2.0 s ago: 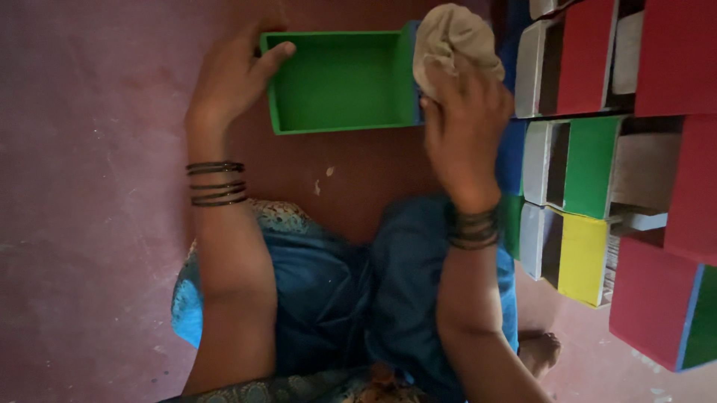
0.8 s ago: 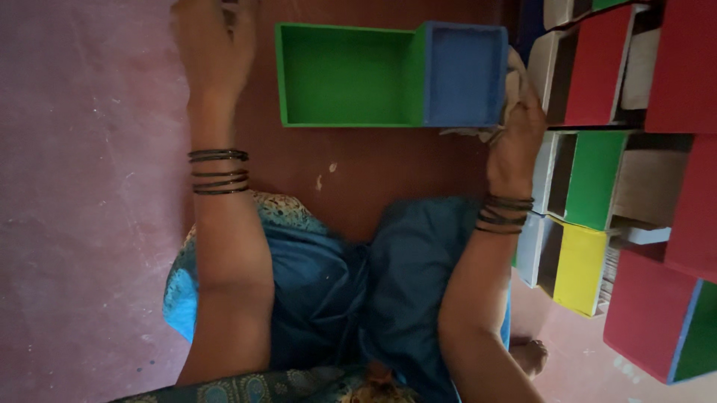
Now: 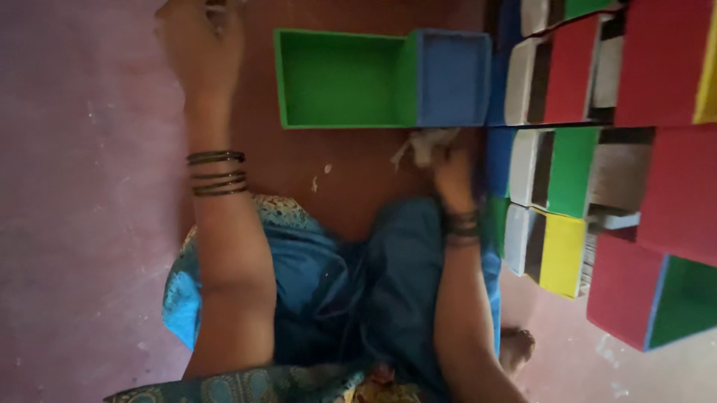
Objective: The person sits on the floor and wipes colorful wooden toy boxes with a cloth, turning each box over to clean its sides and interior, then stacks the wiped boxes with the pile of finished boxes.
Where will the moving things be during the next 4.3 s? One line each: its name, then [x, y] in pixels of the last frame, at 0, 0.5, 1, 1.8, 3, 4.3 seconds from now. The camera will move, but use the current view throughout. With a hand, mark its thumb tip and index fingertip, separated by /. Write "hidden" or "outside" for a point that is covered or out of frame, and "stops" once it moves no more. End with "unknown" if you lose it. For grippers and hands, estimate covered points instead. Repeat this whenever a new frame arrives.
beige wiping cloth: [430, 146] [301, 158] [420, 149] [345, 154] [328, 158] [459, 55]
left hand: outside/[223, 3] [217, 7]/[209, 15] [242, 8]/outside [237, 14]/[233, 12] [238, 17]/[231, 22] [294, 27]/[281, 10]
right hand: [436, 148]/[437, 149] [330, 152]/[323, 137] [452, 146]/[443, 137] [352, 152]/[344, 143] [355, 152]/[334, 143] [440, 91]/[454, 54]

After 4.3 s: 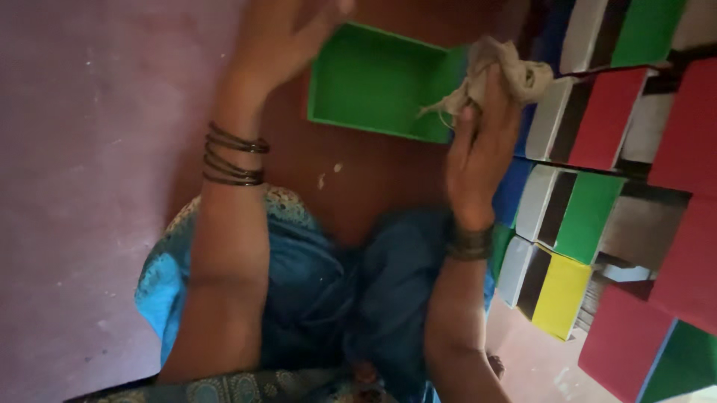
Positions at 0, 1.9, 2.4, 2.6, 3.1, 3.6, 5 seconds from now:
wooden toy truck box with green and red bed and blue cab: [417, 90] [417, 90] [417, 90] [417, 90] [417, 90] [396, 86] [311, 97]
beige wiping cloth: [496, 78] [356, 59] [290, 125] [323, 149] [465, 167] [443, 176] [424, 154]
left hand: [335, 15]/outside outside/[302, 7] unknown
right hand: [469, 111]/[490, 76] [355, 117]/[352, 83] [314, 166]/[303, 149] [351, 171]/[341, 161] [492, 166]/[495, 161] [463, 153]/[490, 137] [415, 158]/[420, 131]

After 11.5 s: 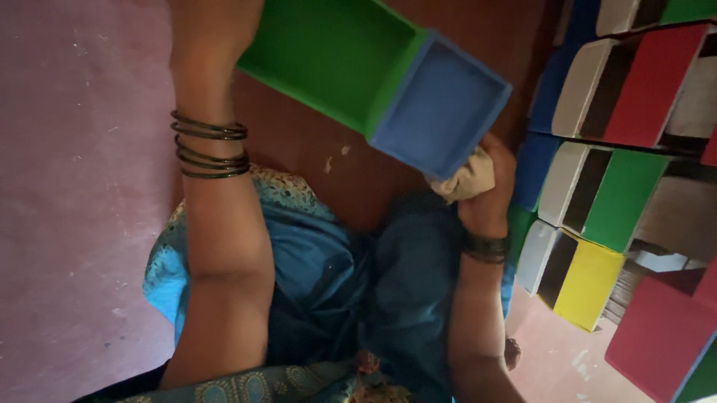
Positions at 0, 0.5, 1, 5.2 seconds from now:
wooden toy truck box with green and red bed and blue cab: [367, 76] hidden hidden [368, 41]
beige wiping cloth: [466, 177] [469, 158] [467, 145] [431, 133]
right hand: [466, 150]/[454, 141] [486, 126]/[462, 129] [502, 114]/[478, 103] [435, 128]/[430, 125]

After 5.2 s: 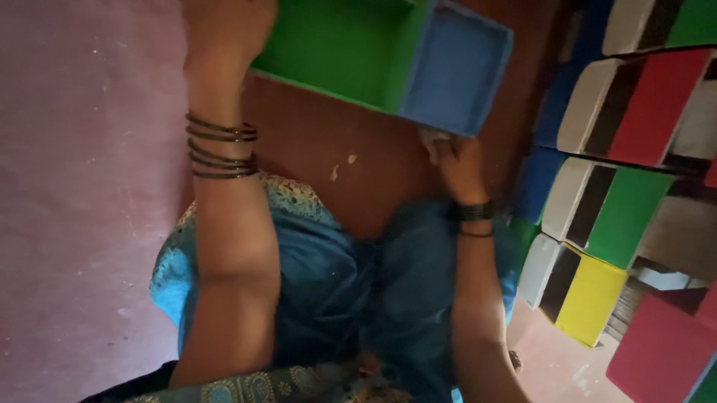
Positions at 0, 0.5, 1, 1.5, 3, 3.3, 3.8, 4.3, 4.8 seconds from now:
beige wiping cloth: [437, 143] [399, 159] [396, 158] [391, 144] [407, 195] [413, 177] [391, 202] [382, 201] [384, 200]
left hand: outside/[253, 7] outside outside outside [255, 154]/[223, 124] [229, 91]/[187, 49] [201, 7]/outside [237, 30]/[207, 12] [330, 43]/[336, 23]
right hand: [441, 138]/[436, 135] [417, 164]/[416, 164] [409, 157]/[410, 157] [405, 144]/[406, 146] [418, 202]/[423, 178] [423, 179]/[426, 158] [422, 166]/[403, 177] [392, 177]/[389, 164] [391, 187]/[392, 169]

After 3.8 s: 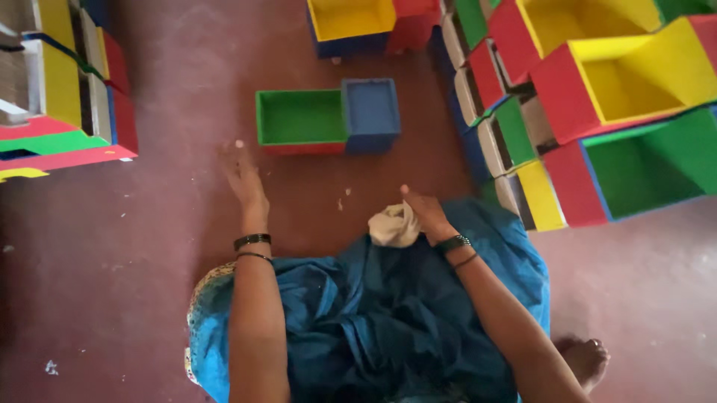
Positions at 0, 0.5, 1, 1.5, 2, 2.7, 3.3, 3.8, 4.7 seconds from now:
wooden toy truck box with green and red bed and blue cab: [328, 118] [328, 118] [328, 118] [297, 166] [383, 257] [409, 320] outside [454, 352] [572, 229]
beige wiping cloth: [394, 225] [386, 225] [384, 218] [448, 214] [512, 282] [492, 371] [505, 375] [493, 285] [442, 256]
left hand: [240, 144]/[225, 139] [261, 150]/[244, 156] [312, 136]/[316, 133] [285, 187]/[299, 173] [340, 269]/[366, 233] [366, 286]/[390, 256] [411, 325]/[463, 306] [400, 302]/[437, 257] [510, 182]/[535, 176]
right hand: [405, 190]/[398, 207] [385, 204]/[383, 201] [385, 207]/[383, 199] [469, 204]/[466, 191] [498, 290]/[518, 256] [495, 371]/[497, 371] [509, 378]/[484, 337] [531, 298]/[533, 295] [679, 282]/[614, 266]

